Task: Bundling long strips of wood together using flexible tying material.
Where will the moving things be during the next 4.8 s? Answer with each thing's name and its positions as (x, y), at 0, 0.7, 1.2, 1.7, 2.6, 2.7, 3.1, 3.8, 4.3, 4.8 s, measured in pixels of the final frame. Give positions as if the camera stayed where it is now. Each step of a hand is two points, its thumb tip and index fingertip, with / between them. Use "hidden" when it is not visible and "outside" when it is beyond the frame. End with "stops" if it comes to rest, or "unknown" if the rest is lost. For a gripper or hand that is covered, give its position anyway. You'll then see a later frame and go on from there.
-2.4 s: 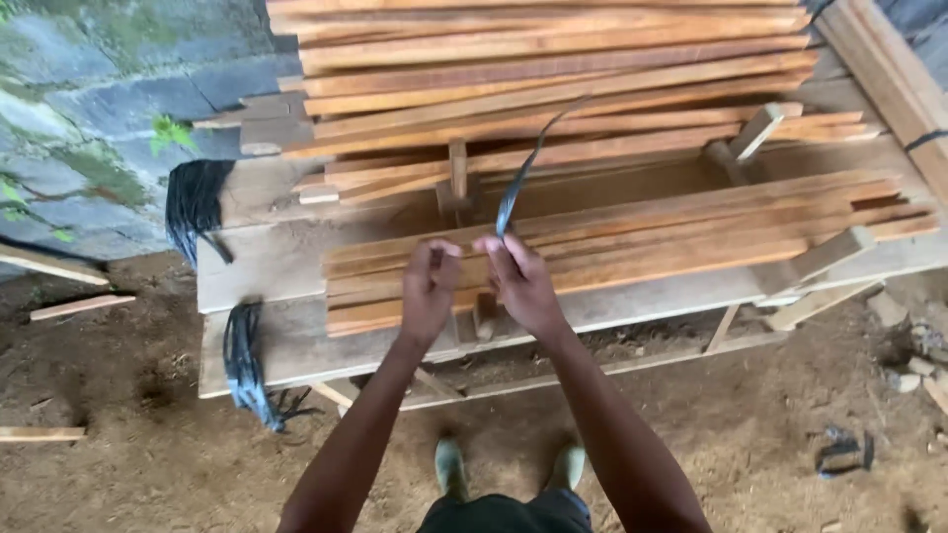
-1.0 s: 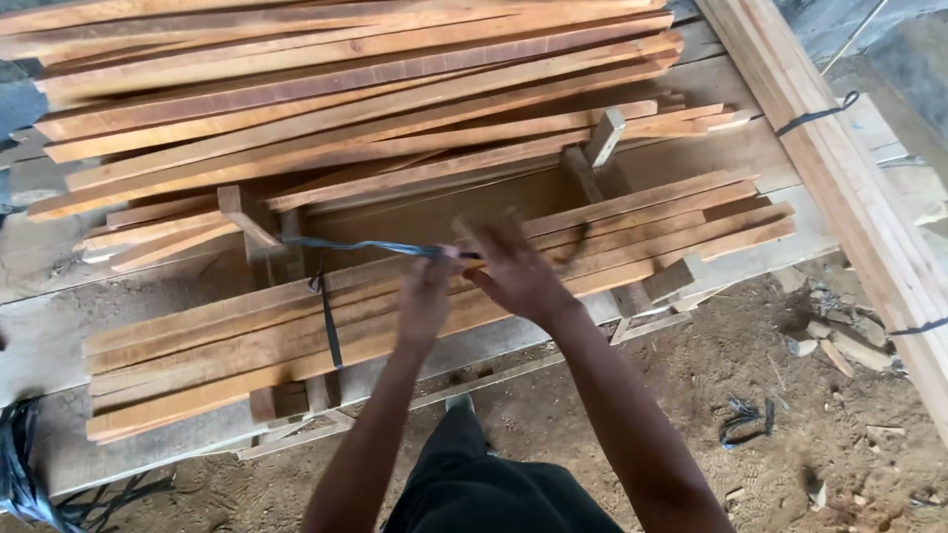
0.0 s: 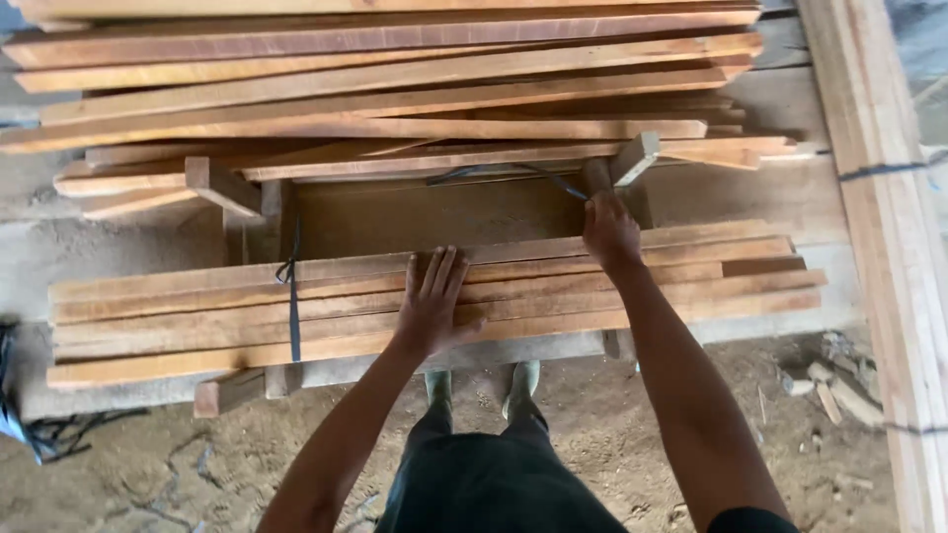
black tying strap: (581, 195) (566, 204) (576, 195) (564, 222) (618, 255) (632, 271) (639, 317) (620, 262) (639, 275) (586, 258)
left hand: (483, 324)/(467, 261) (544, 330)/(544, 261) (556, 346)/(565, 341) (549, 333)/(544, 322) (554, 316)/(548, 318) (551, 321)/(556, 306) (547, 335)/(560, 329) (580, 382)/(599, 357) (614, 311)/(617, 304) (588, 228)/(584, 226)
right hand: (588, 203)/(593, 209) (569, 208)/(569, 212) (570, 207)/(572, 192) (569, 210)/(561, 215) (570, 207)/(566, 199) (583, 204)/(578, 198) (594, 250)/(590, 243) (637, 282)/(625, 280) (616, 233)/(605, 228) (597, 211)/(614, 239)

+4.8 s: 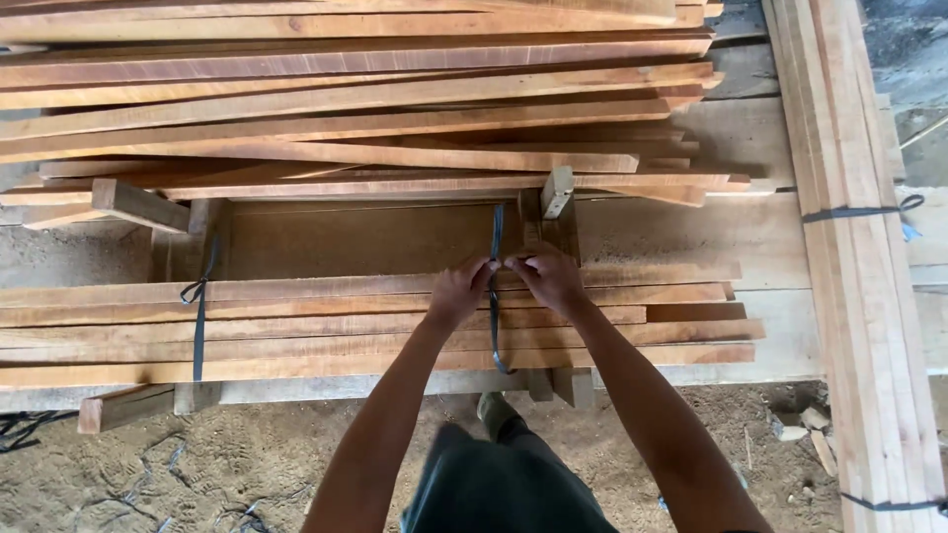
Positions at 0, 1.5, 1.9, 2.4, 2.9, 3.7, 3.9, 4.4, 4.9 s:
left hand: (495, 264)/(495, 261) (502, 267)/(497, 262) (502, 264)/(499, 260) (496, 263)/(497, 266) (506, 260)/(502, 266) (501, 261)/(505, 252) (497, 253)/(494, 236) (501, 256)/(493, 260) (477, 265)/(473, 270)
right hand: (505, 247)/(525, 276) (515, 252)/(505, 248) (512, 249)/(510, 243) (502, 261)/(503, 247) (520, 274)/(520, 263) (515, 257)/(511, 249) (514, 256)/(510, 244) (507, 259)/(509, 246) (513, 250)/(517, 246)

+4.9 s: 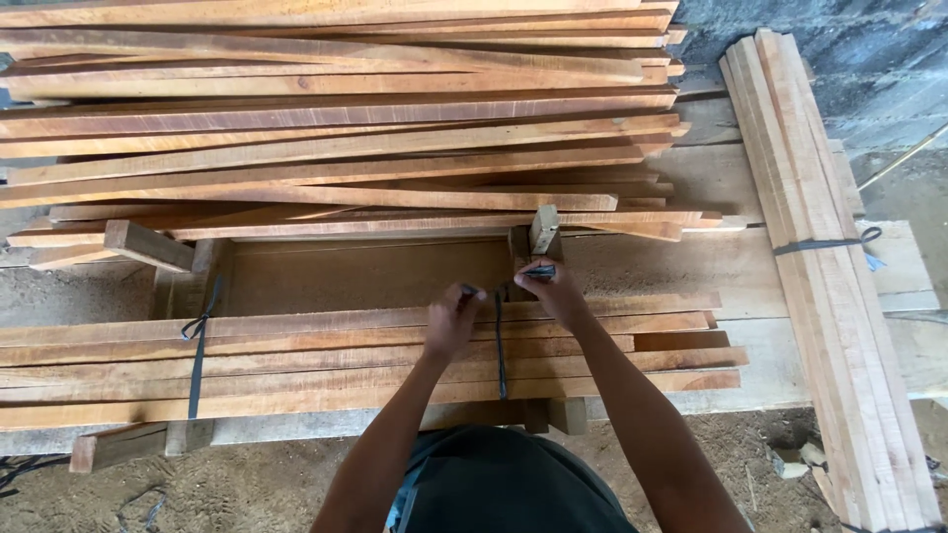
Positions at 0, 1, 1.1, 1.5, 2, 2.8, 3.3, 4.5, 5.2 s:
black tying strap: (499, 326) (498, 323) (497, 324) (496, 324) (499, 317) (510, 321) (504, 326) (494, 370) (489, 371)
left hand: (483, 293)/(479, 299) (485, 298)/(478, 309) (483, 298)/(473, 309) (485, 299)/(479, 309) (491, 299)/(486, 298) (500, 276)/(505, 281) (497, 275)/(506, 283) (484, 317)/(493, 330) (471, 313)/(479, 331)
right hand: (516, 278)/(520, 274) (506, 250)/(512, 251) (504, 257)/(506, 261) (494, 291)/(497, 282) (498, 259)/(507, 261) (520, 241)/(510, 251) (514, 247)/(510, 258) (462, 270)/(472, 273) (465, 254)/(474, 271)

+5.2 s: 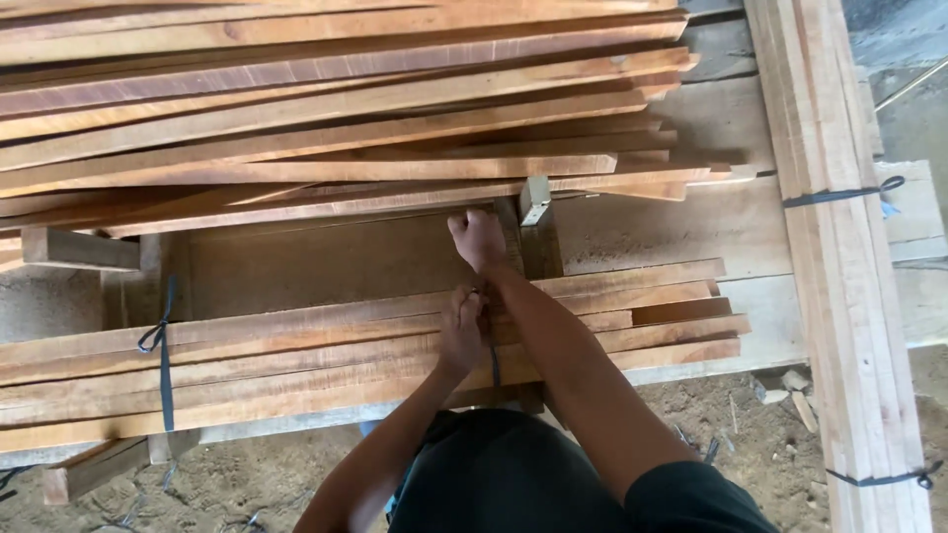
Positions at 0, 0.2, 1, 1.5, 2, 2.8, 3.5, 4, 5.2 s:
black tying strap: (492, 346) (493, 344) (489, 335) (498, 342) (494, 337) (492, 333) (495, 339) (498, 336) (502, 319)
left hand: (470, 291)/(480, 309) (475, 291)/(488, 310) (474, 283)/(472, 305) (481, 280)/(488, 306) (478, 290)/(487, 304) (459, 273)/(478, 285) (480, 282)/(485, 304) (482, 280)/(493, 298) (483, 243)/(493, 251)
right hand: (458, 219)/(469, 237) (450, 226)/(464, 241) (451, 215)/(465, 234) (451, 232)/(461, 245) (454, 224)/(466, 240) (449, 218)/(461, 235) (455, 220)/(463, 238) (460, 214)/(469, 228) (516, 301)/(491, 280)

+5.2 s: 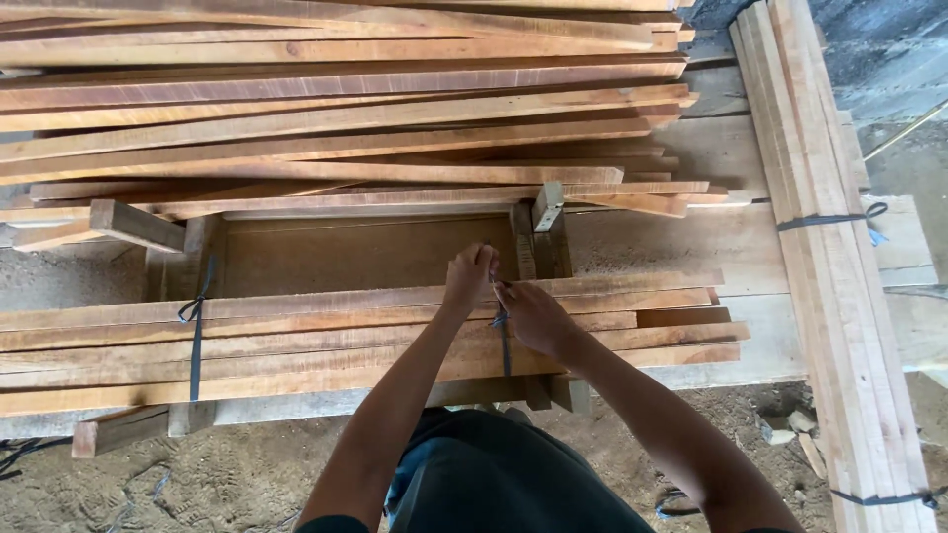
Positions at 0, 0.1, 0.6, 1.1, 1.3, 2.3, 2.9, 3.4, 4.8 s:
left hand: (488, 250)/(497, 260) (486, 276)/(483, 275) (497, 264)/(494, 287) (502, 275)/(502, 265) (501, 282)/(497, 271) (491, 274)/(485, 274) (492, 285)/(486, 275) (490, 286)/(475, 280) (493, 279)/(488, 278)
right hand: (516, 304)/(494, 284) (513, 306)/(492, 285) (513, 304)/(497, 279) (535, 264)/(522, 240) (509, 248)/(507, 224) (490, 284)/(488, 268) (500, 285)/(487, 267) (498, 285)/(503, 282) (502, 283)/(500, 279)

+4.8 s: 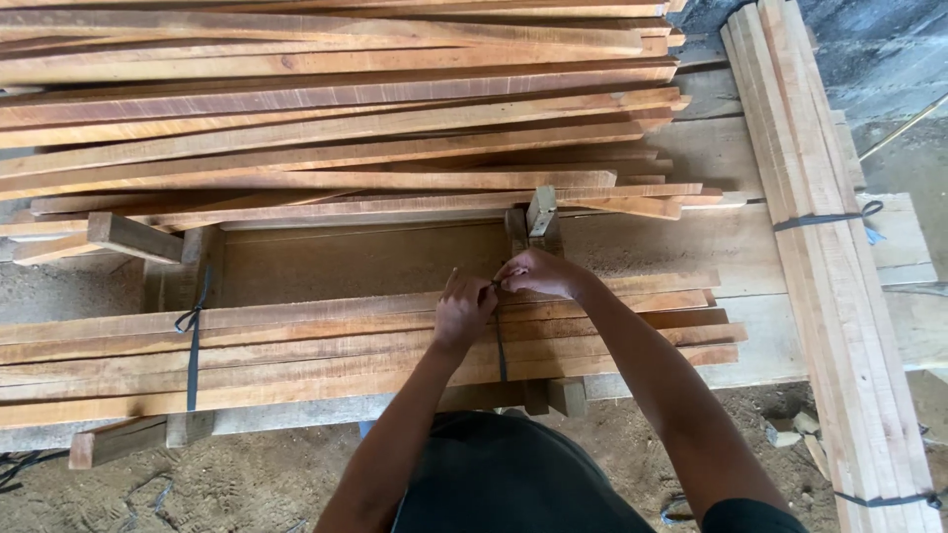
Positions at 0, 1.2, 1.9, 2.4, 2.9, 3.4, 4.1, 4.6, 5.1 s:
black tying strap: (498, 326) (498, 324) (498, 333) (500, 331) (501, 335) (504, 323) (509, 306) (518, 305) hidden
bundle of wood strips: (361, 348) (361, 348) (361, 348) (361, 348) (361, 348) (374, 352) (339, 375) (350, 363) (345, 301)
left hand: (494, 288)/(488, 287) (495, 299)/(480, 306) (498, 296)/(487, 292) (492, 301)/(485, 311) (497, 300)/(480, 311) (420, 304)/(411, 289) (289, 407)/(267, 341) (263, 376)/(281, 338) (257, 293)/(267, 265)
right hand: (503, 291)/(501, 287) (499, 263)/(498, 268) (483, 247)/(483, 269) (473, 255)/(487, 273) (492, 240)/(498, 257) (476, 260)/(497, 239) (487, 391)/(494, 332) (512, 374)/(501, 326) (511, 302)/(538, 273)

